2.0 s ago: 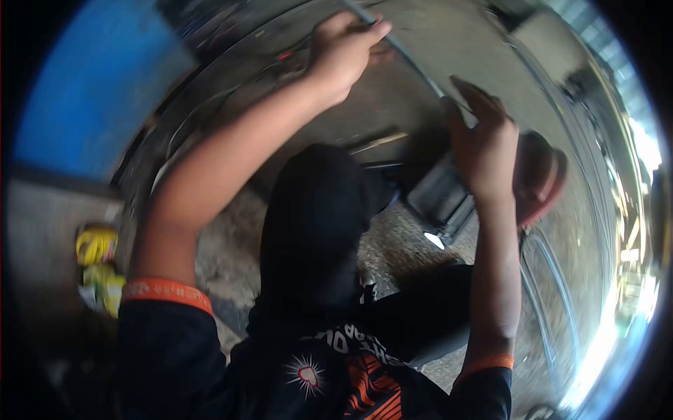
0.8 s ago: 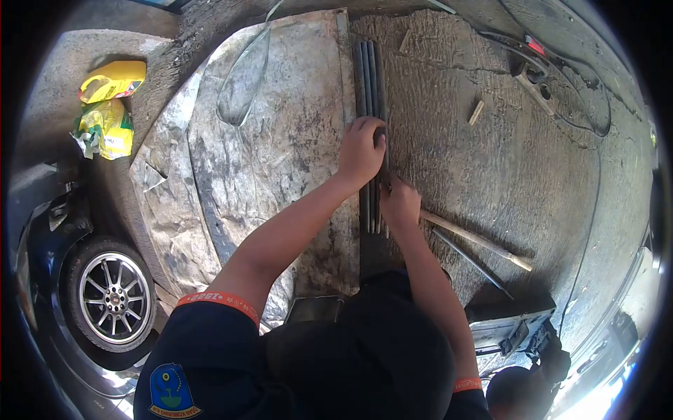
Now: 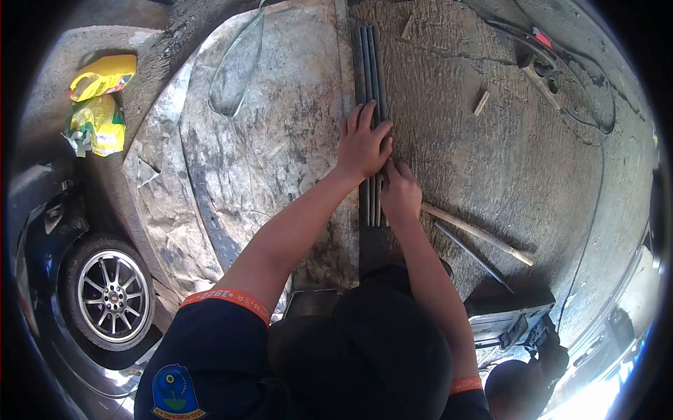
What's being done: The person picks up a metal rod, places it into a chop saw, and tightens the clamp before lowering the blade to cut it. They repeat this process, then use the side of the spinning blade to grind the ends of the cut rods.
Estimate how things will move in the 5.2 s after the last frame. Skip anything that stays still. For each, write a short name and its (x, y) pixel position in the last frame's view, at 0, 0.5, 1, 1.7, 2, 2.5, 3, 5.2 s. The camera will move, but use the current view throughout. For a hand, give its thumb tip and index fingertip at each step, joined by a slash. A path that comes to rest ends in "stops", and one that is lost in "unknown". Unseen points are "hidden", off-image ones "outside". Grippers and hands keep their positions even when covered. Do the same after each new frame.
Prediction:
short steel rod: (385, 115) (385, 132) (386, 131) (385, 132) hidden hidden hidden hidden
saw vise screw with T-handle: hidden hidden hidden hidden hidden (447, 372) (453, 402) (453, 402)
left hand: (389, 140)/(389, 125) (388, 139)/(389, 123) (390, 137)/(389, 119) (429, 158)/(433, 142) (509, 314)/(514, 306) outside outside unknown
right hand: (389, 178)/(389, 159) (387, 180)/(388, 161) (387, 187)/(389, 160) (479, 201)/(487, 177) (531, 318)/(541, 311) (449, 356)/(446, 347) (428, 341)/(430, 333) unknown

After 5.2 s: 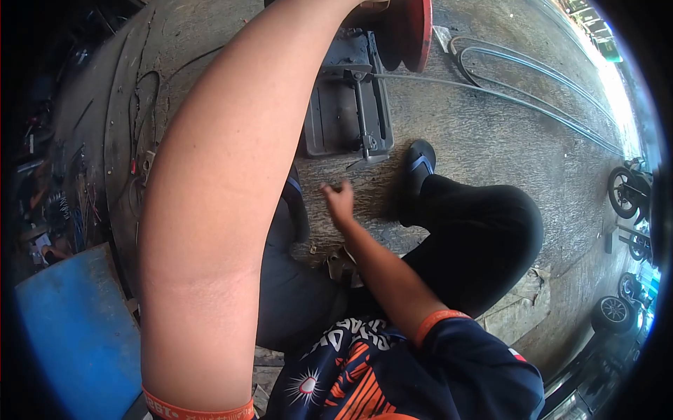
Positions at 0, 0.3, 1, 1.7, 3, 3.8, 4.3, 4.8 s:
long steel rod: (473, 88) (473, 88) (473, 88) (473, 88) (467, 65) (450, 60) (435, 14) (452, 57)
chop saw with red blade guard: hidden (399, 30) (399, 34) (399, 33) (394, 5) (400, 8) (403, 10) (408, 12)

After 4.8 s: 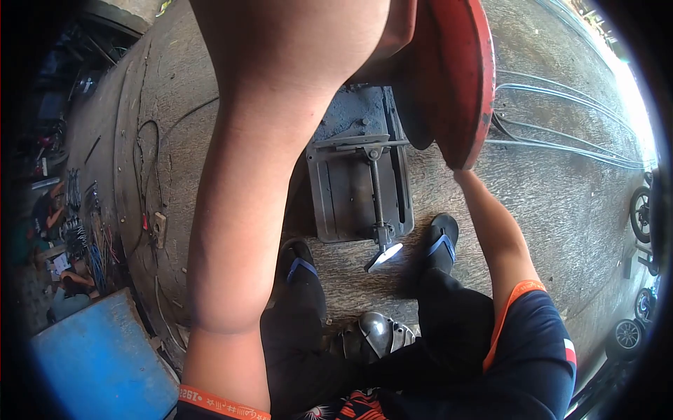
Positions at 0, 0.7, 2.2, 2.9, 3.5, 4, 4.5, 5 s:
short steel rod: hidden hidden hidden (303, 220) (303, 220) (292, 208) (289, 204) (291, 214)
long steel rod: (492, 142) (479, 169) (479, 169) (479, 169) (484, 142) (404, 141) (394, 146) (394, 146)
chop saw with red blade guard: (436, 73) (435, 76) (433, 77) (434, 81) (436, 79) (442, 74) (442, 57) (442, 57)
right hand: (453, 139)/(454, 141) (423, 186)/(426, 193) (392, 256)/(386, 242) (403, 168)/(404, 155) (449, 148)/(451, 144) (451, 136)/(447, 135) (420, 159)/(418, 161) (378, 197)/(380, 198)

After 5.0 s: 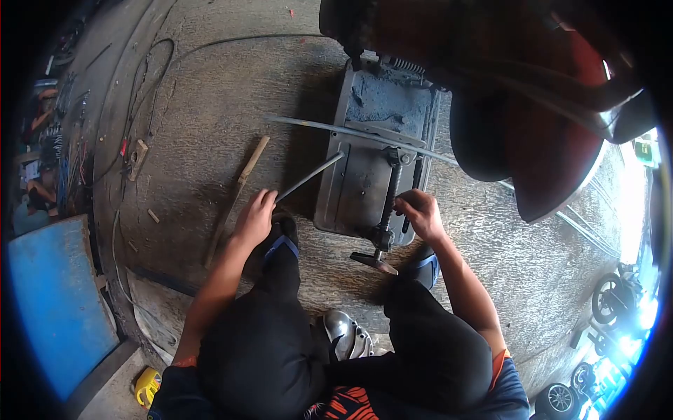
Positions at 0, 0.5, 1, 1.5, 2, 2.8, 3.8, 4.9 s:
short steel rod: (294, 187) (316, 157) (308, 155) (328, 140) (335, 135) (330, 133) stops
left hand: (273, 204)/(275, 191) (304, 162)/(316, 151) (261, 164)/(273, 167) (260, 134)/(268, 133) (285, 123)/(295, 124) (289, 123)/(297, 124) (287, 122)/(295, 123) (284, 120)/(291, 123)
right hand: (399, 202)/(399, 203) (405, 202)/(403, 204) (423, 175)/(427, 162) (419, 176)/(420, 159) (436, 175)/(439, 164) (453, 158)/(447, 160) stops

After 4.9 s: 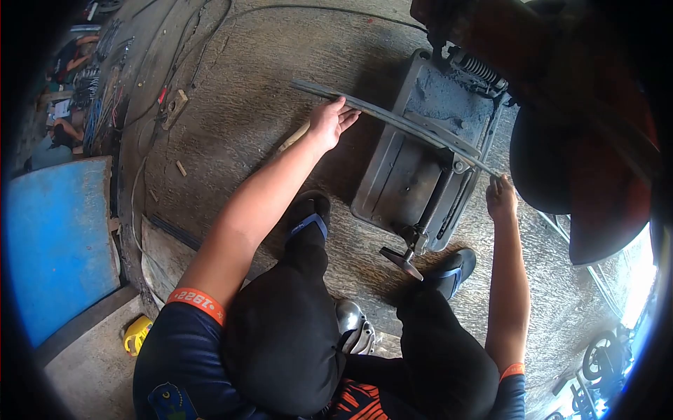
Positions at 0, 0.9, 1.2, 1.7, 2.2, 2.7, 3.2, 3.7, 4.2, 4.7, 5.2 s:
short steel rod: (384, 118) (385, 118) (385, 117) (381, 116) (381, 118) (378, 117) (359, 108) (311, 90) (332, 97) (353, 104) (373, 112)
long steel rod: (492, 172) (492, 172) (492, 172) (490, 171) (491, 172) (570, 247) stops
chop saw with red blade guard: (584, 139) (584, 139) (584, 139) (584, 139) (584, 139) (602, 157) (530, 196) (502, 205) (542, 216) (533, 203) (570, 167)
left hand: (342, 97)/(348, 101) (346, 97)/(350, 100) (346, 96)/(350, 99) (342, 95)/(344, 99) (344, 95)/(347, 100) (343, 96)/(347, 99) (342, 96)/(346, 98) (345, 93)/(350, 95) (368, 85)/(371, 88) (373, 86)/(377, 88) (341, 92)/(348, 96)
right hand: (504, 174)/(500, 177) (503, 175)/(500, 177) (503, 175)/(500, 177) (499, 174)/(497, 174) (502, 173)/(500, 174) (648, 174)/(646, 149) (522, 270)/(586, 248) (491, 270)/(528, 267) (490, 283)/(524, 276) (495, 274)/(527, 267) (591, 233)/(635, 179)

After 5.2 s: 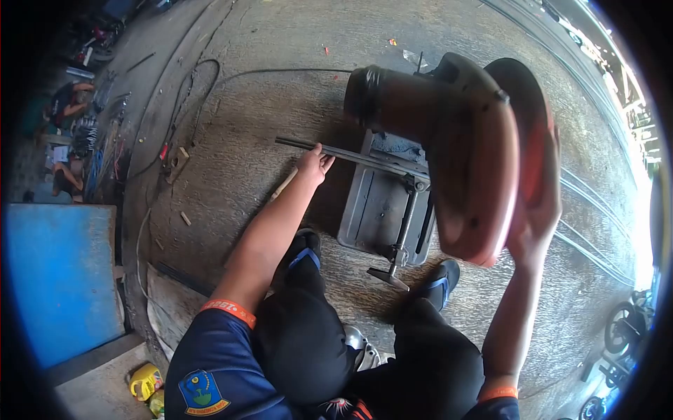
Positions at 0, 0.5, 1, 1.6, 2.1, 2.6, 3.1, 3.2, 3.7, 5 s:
short steel rod: (345, 156) (350, 158) (348, 158) (345, 158) (348, 158) (342, 155) (324, 152) (323, 152) (296, 144) (352, 158)
long steel rod: (568, 241) (445, 185) (442, 182) (442, 181) (528, 239) stops
chop saw with red blade guard: (494, 152) (520, 156) (520, 156) (520, 156) (515, 168) (472, 199) (457, 209) (454, 210) (441, 219) (516, 167)
right hand: (511, 188)/(532, 130) (453, 187)/(456, 173) (447, 180)/(458, 169) (448, 183)/(460, 171) (512, 153)/(525, 126) (505, 197)/(533, 164) (474, 230)/(507, 199) (470, 233)/(503, 204) (469, 236)/(494, 205) (505, 154)/(505, 144)

